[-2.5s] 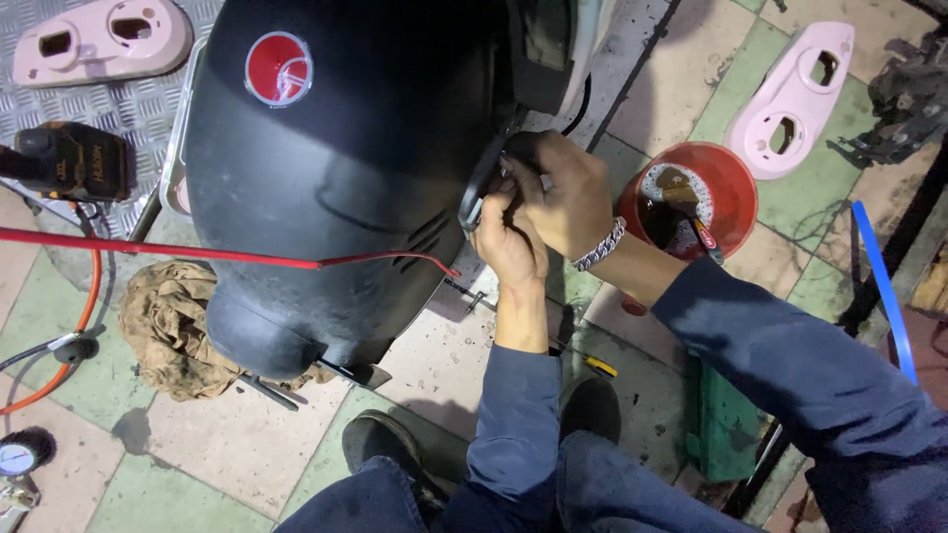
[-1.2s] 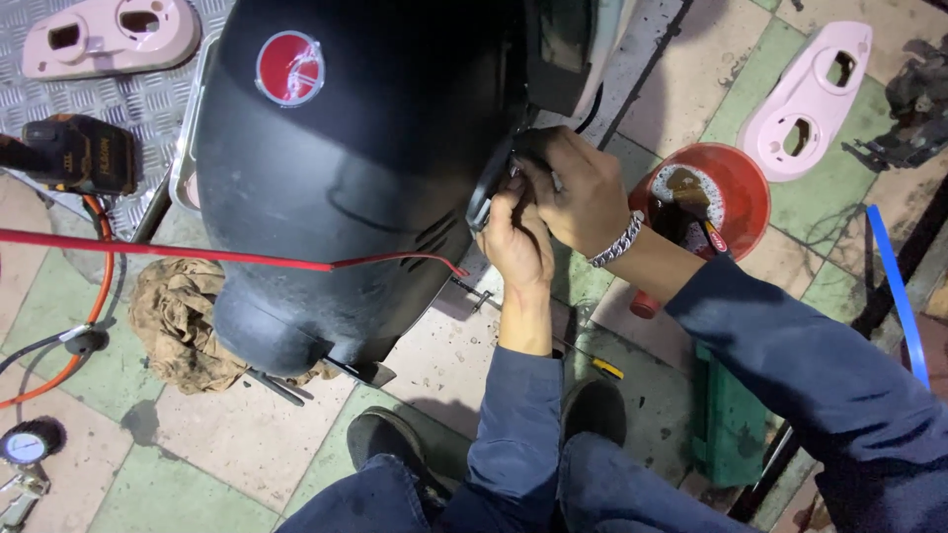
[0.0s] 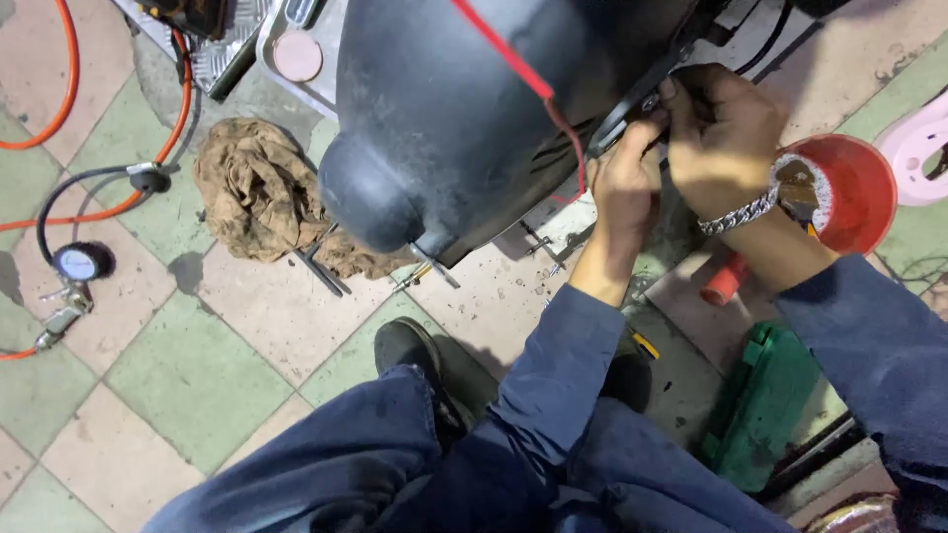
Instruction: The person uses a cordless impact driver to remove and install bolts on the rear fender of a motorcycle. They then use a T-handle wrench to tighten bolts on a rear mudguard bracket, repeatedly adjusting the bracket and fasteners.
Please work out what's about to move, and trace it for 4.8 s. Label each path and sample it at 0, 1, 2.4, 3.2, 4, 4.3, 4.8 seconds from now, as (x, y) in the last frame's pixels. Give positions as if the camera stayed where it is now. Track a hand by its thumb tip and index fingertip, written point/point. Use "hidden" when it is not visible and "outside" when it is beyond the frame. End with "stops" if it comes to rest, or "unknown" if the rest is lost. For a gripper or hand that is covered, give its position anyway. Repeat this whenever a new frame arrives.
brown rag: (259, 190) (259, 190) (259, 190) (369, 188) (296, 340) stops
metal parts tray: (301, 56) (301, 56) (301, 56) (301, 56) (302, 134) (297, 219) (321, 218)
black T-handle wrench: (311, 264) (308, 247) (420, 275) (420, 297) stops
left hand: (650, 145)/(663, 137) (296, 251)/(300, 262) (420, 265)/(399, 258) (306, 172)/(311, 174) (355, 222)/(360, 220) (351, 280)/(359, 270) (351, 153)/(357, 159)
right hand: (670, 84)/(668, 85) (553, 301)/(545, 284) (549, 277)/(542, 272) (402, 205)/(412, 202) (397, 209)/(399, 202) (386, 251)/(395, 248) (520, 341)/(512, 318)

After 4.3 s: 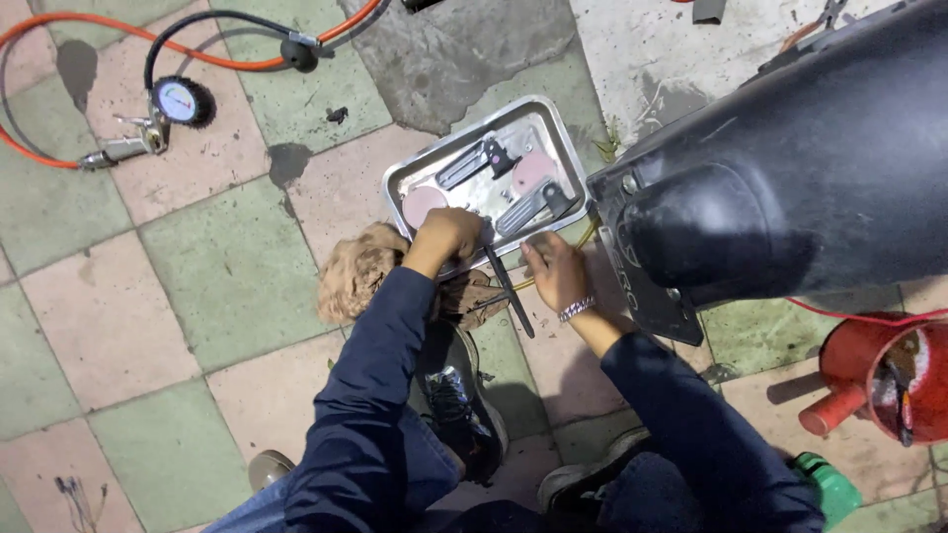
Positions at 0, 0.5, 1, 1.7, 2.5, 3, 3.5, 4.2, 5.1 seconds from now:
metal parts tray: (481, 182) (496, 190) (537, 269) (537, 269) (537, 269) hidden hidden hidden hidden
small silver bolt: hidden (638, 383) (886, 350) outside outside (938, 265) outside stops
small silver nut: hidden hidden hidden (876, 324) (809, 307) (785, 294) (773, 289) (779, 299) (796, 301)
left hand: (463, 253)/(469, 244) (516, 129)/(514, 136) (502, 204)/(490, 199) (875, 317)/(880, 314) (800, 296)/(817, 297) (777, 285)/(782, 294) (787, 276)/(766, 285) (778, 284)/(780, 297) (806, 287)/(792, 296)
right hand: (524, 245)/(528, 244) (628, 392)/(623, 364) (880, 359)/(890, 348) outside outside/(946, 286) (945, 270)/(947, 271) outside outside outside

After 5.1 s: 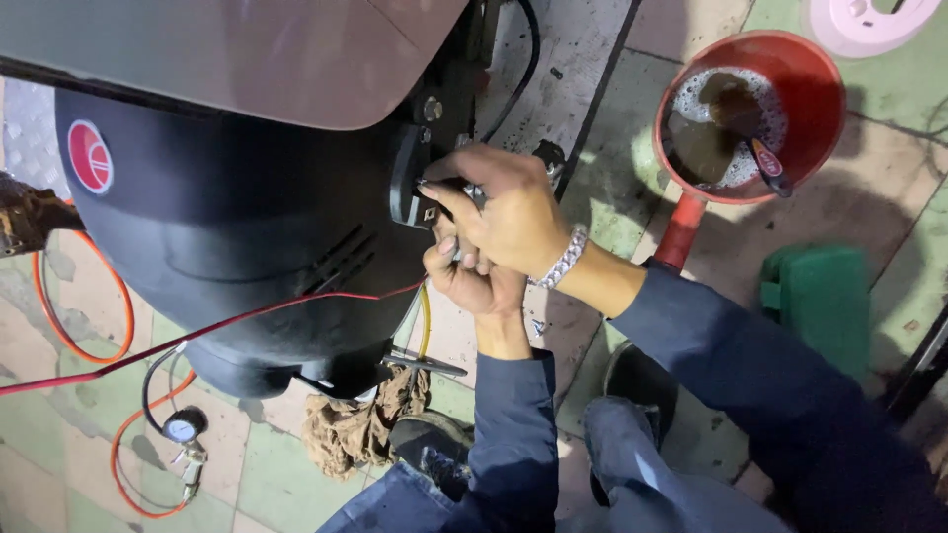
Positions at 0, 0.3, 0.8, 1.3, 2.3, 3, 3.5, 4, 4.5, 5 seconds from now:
small silver bolt: (422, 182) (424, 183) (426, 186) (426, 187) (432, 182) (448, 176) (440, 179) (431, 180) stops
left hand: (447, 239)/(449, 253) (457, 228)/(457, 240) (429, 247)/(438, 245) (392, 224)/(434, 197) (402, 245)/(438, 214) (430, 218)/(463, 210) (431, 228)/(452, 218) (407, 238)/(435, 218) (467, 224)/(482, 222) (415, 238)/(458, 254)
right hand: (431, 187)/(432, 177) (430, 185)/(431, 172) (435, 190)/(435, 182) (435, 191)/(436, 184) (448, 187)/(450, 177) (459, 184)/(460, 175) (440, 176)/(438, 179) (432, 180)/(440, 181) (429, 189)/(437, 178) (434, 189)/(439, 180)

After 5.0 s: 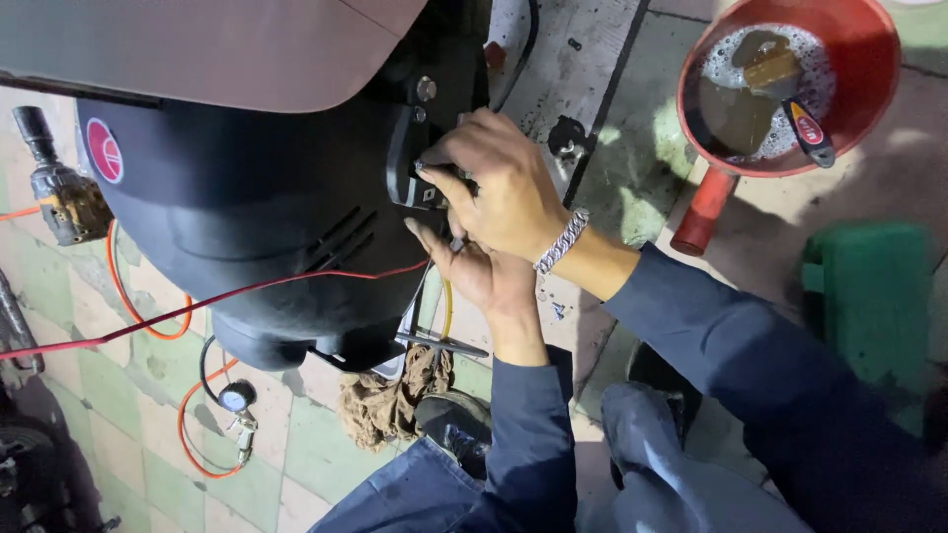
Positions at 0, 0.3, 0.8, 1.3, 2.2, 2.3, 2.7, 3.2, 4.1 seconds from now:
small silver bolt: (419, 164) (419, 165) (416, 170) (421, 177) (420, 170) (430, 174) hidden hidden (583, 155)
left hand: (407, 221)/(449, 235) (414, 218)/(446, 223) (419, 216)/(442, 212) (452, 209)/(468, 198) (407, 223)/(419, 188) (408, 222)/(420, 184) (464, 274)/(468, 223) (473, 275)/(475, 276) (564, 157)/(563, 185)
right hand: (422, 172)/(428, 162) (420, 171)/(431, 163) (419, 175)/(427, 174) (416, 186)/(430, 181) (426, 180)/(437, 180) (434, 179)/(437, 177) (521, 118)/(525, 121) (718, 138)/(753, 123) (599, 177)/(598, 162)

